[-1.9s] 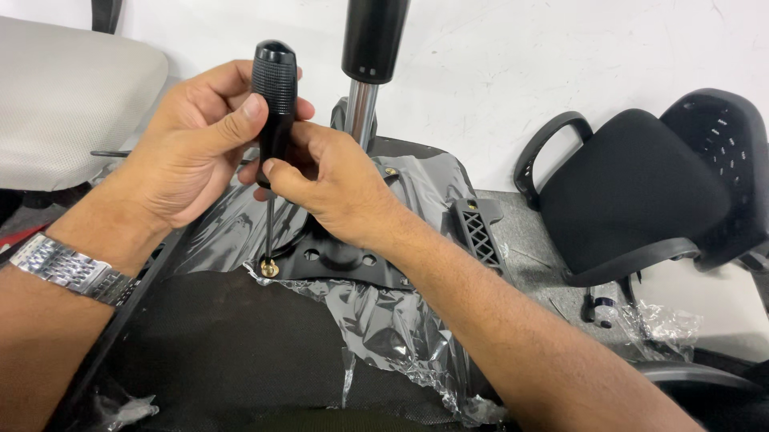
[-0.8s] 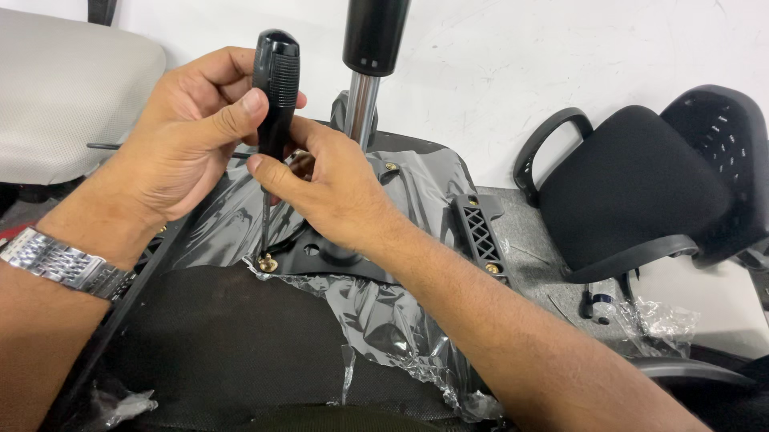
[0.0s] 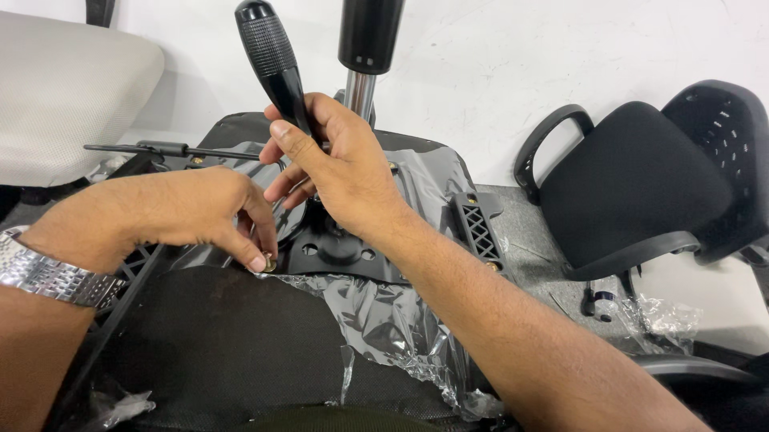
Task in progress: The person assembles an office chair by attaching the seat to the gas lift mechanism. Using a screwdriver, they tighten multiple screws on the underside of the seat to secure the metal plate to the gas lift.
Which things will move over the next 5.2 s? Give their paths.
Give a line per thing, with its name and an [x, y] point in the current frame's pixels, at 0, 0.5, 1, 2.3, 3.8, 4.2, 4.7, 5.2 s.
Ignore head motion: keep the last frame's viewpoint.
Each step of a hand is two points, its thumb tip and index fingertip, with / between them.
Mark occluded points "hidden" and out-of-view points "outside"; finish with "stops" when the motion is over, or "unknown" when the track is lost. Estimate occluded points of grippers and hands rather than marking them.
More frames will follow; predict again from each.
black-handled screwdriver: [298, 118] [302, 122] [306, 126] [317, 155] [328, 146] [327, 149] [333, 152] [337, 141]
brass screw: [269, 259] [271, 259] [277, 238] hidden [290, 158] [292, 168] [295, 181] [332, 221]
brass washer: [267, 267] [267, 267] [267, 267] [278, 259] [287, 159] [291, 167] [295, 177] [330, 217]
left hand: [268, 277]/[264, 261] [271, 276]/[268, 260] [282, 250]/[281, 240] [270, 272]/[275, 256] [281, 168]/[284, 165] [280, 167]/[282, 153] [287, 175]/[298, 165] [329, 214]/[323, 209]
right hand: [281, 123]/[274, 118] [285, 125]/[278, 120] [286, 132]/[283, 129] [276, 176]/[282, 175] [285, 170]/[298, 170] [288, 168]/[296, 168] [297, 170]/[306, 177] [303, 151]/[329, 162]

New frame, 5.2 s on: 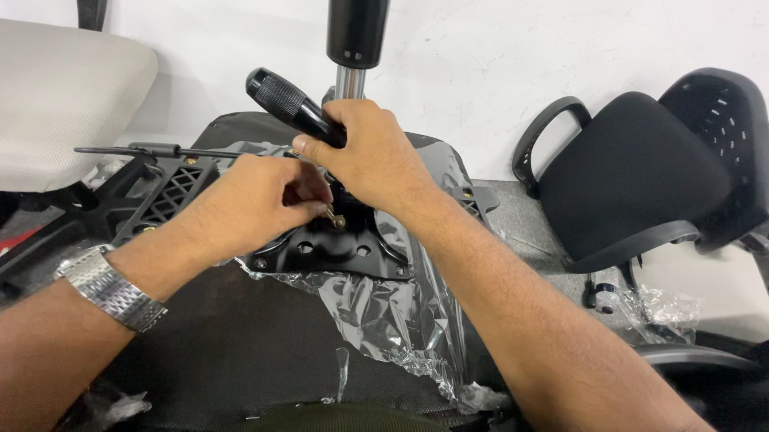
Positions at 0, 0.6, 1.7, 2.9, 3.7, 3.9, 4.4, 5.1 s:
black-handled screwdriver: [333, 134] [339, 118] [467, 40] [419, 74] [406, 94] [403, 96] [399, 96] [401, 87]
brass screw: [330, 216] [338, 229] [344, 227] stops
brass washer: [328, 212] [336, 226] stops
left hand: [326, 209]/[321, 204] [332, 227]/[331, 219] [287, 192]/[294, 190] [292, 59]/[296, 76] [393, 111]/[389, 105] [405, 89]/[401, 83] [377, 62]/[370, 74] [412, 48]/[415, 46]
right hand: [298, 146]/[326, 156] [297, 117]/[322, 126] outside/[456, 35] [427, 40]/[423, 62] [405, 63]/[408, 75] [405, 68]/[406, 73] [394, 74]/[398, 74] [391, 90]/[393, 98]

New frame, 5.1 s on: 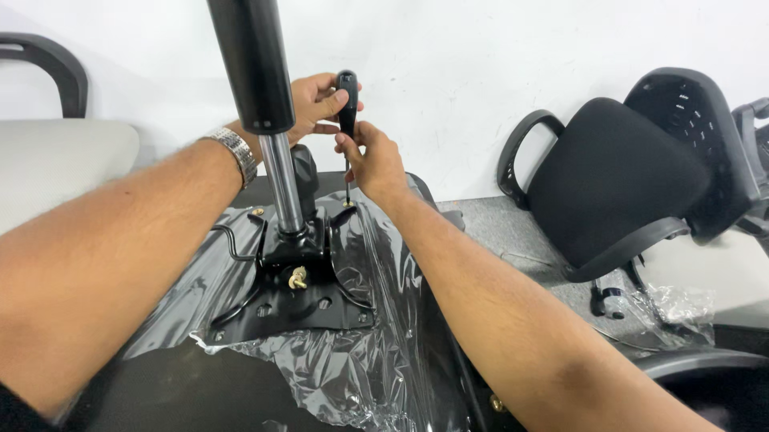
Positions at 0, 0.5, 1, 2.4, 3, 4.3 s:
black-handled screwdriver: [347, 132] [344, 137] [340, 144] [332, 149] [336, 147] [340, 147]
brass screw: [348, 203] [341, 205] [334, 210] [329, 216] [334, 215] [337, 214]
left hand: [347, 96]/[354, 92] [350, 106]/[353, 93] [346, 107]/[353, 104] [339, 115]/[338, 116] [341, 103]/[350, 100] [338, 106]/[353, 105]
right hand: [337, 137]/[345, 143] [331, 141]/[341, 149] [324, 148]/[338, 156] [320, 154]/[327, 159] [325, 149]/[324, 153] [331, 150]/[345, 157]

